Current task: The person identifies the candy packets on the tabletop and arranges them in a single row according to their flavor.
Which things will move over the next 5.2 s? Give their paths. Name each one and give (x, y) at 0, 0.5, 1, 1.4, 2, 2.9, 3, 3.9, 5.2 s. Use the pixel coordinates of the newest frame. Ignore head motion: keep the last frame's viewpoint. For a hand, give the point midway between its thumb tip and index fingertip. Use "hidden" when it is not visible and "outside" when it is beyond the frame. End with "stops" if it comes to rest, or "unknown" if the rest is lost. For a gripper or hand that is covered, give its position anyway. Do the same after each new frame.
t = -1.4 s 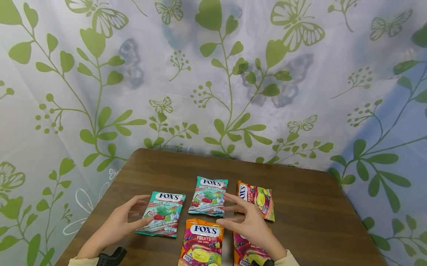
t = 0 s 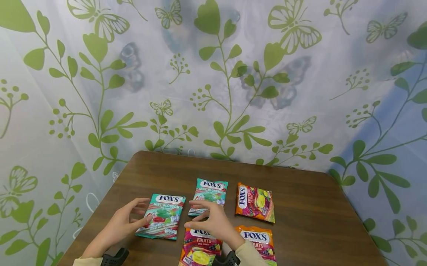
teal Fox's mint candy packet: (162, 216) (162, 216) (163, 216) (162, 217) (162, 216) (161, 214) (160, 213) (153, 189) (147, 173)
left hand: (153, 209) (155, 212) (158, 212) (159, 213) (159, 213) (158, 210) (157, 209) (149, 187) (143, 172)
right hand: (190, 213) (181, 216) (175, 217) (175, 216) (174, 216) (171, 214) (171, 212) (163, 187) (159, 177)

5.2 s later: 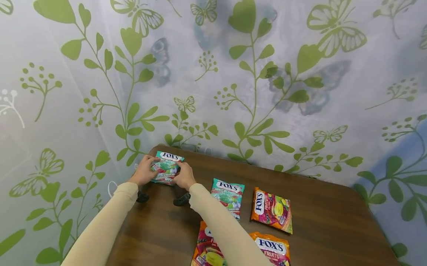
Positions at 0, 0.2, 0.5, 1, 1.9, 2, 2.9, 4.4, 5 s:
left hand: (161, 166) (161, 166) (160, 166) (163, 167) (202, 178) (206, 182) (216, 197) (219, 199) (216, 195)
right hand: (176, 172) (176, 172) (175, 173) (175, 173) (208, 188) (212, 188) (237, 198) (236, 202) (233, 198)

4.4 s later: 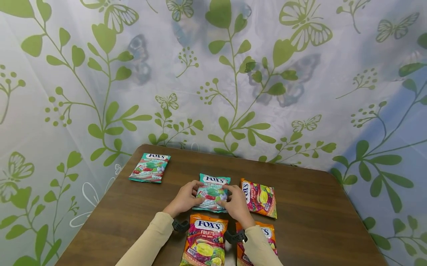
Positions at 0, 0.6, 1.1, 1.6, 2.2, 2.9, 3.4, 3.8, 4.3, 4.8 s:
teal Fox's mint candy packet: (212, 193) (208, 189) (200, 179) (189, 173) (185, 171) stops
left hand: (207, 193) (203, 190) (195, 180) (185, 173) (179, 169) (179, 169) (178, 170) (180, 172) (190, 171) (203, 171)
right hand: (223, 195) (220, 191) (212, 180) (201, 175) (195, 173) (195, 173) (195, 173) (194, 175) (201, 175) (208, 177)

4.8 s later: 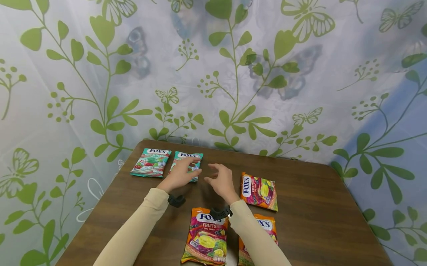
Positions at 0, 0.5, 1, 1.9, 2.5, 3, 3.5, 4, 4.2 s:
left hand: (204, 166) (218, 170) (232, 177) (249, 188) stops
right hand: (209, 172) (225, 175) (248, 180) (276, 191) (274, 190) (273, 191) (272, 192) stops

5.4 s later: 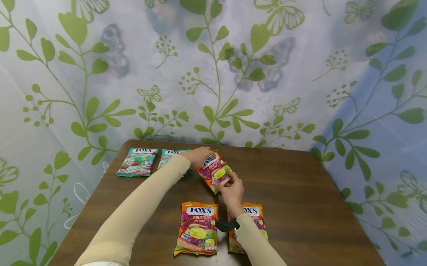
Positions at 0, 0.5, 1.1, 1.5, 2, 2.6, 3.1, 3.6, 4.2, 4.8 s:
orange Fox's fruit candy packet: (215, 171) (205, 164) stops
left hand: (213, 163) (206, 155) (207, 154) (207, 154) (209, 157) (209, 158) (210, 155) (213, 154) (206, 172) (193, 192)
right hand: (225, 178) (212, 172) (209, 170) (208, 170) (208, 170) (208, 171) (211, 175) (211, 175) (209, 190) (215, 206)

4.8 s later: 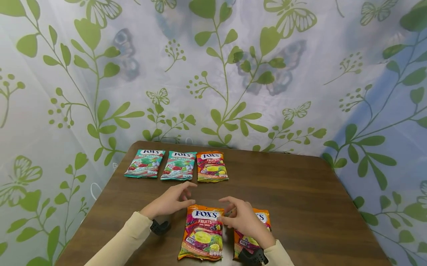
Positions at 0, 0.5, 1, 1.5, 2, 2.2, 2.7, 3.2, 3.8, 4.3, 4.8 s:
orange Fox's fruit candy packet: (202, 233) (202, 233) (203, 233) (203, 233) (203, 233) (202, 233) (205, 230) (214, 215) (230, 198) (237, 190) (242, 181)
left hand: (199, 195) (193, 209) (195, 220) (198, 224) (198, 224) (199, 224) (201, 223) (209, 209) (224, 193) (232, 186) (238, 177)
right hand: (221, 211) (218, 222) (215, 231) (214, 231) (213, 230) (213, 230) (216, 228) (225, 214) (242, 197) (250, 190) (255, 181)

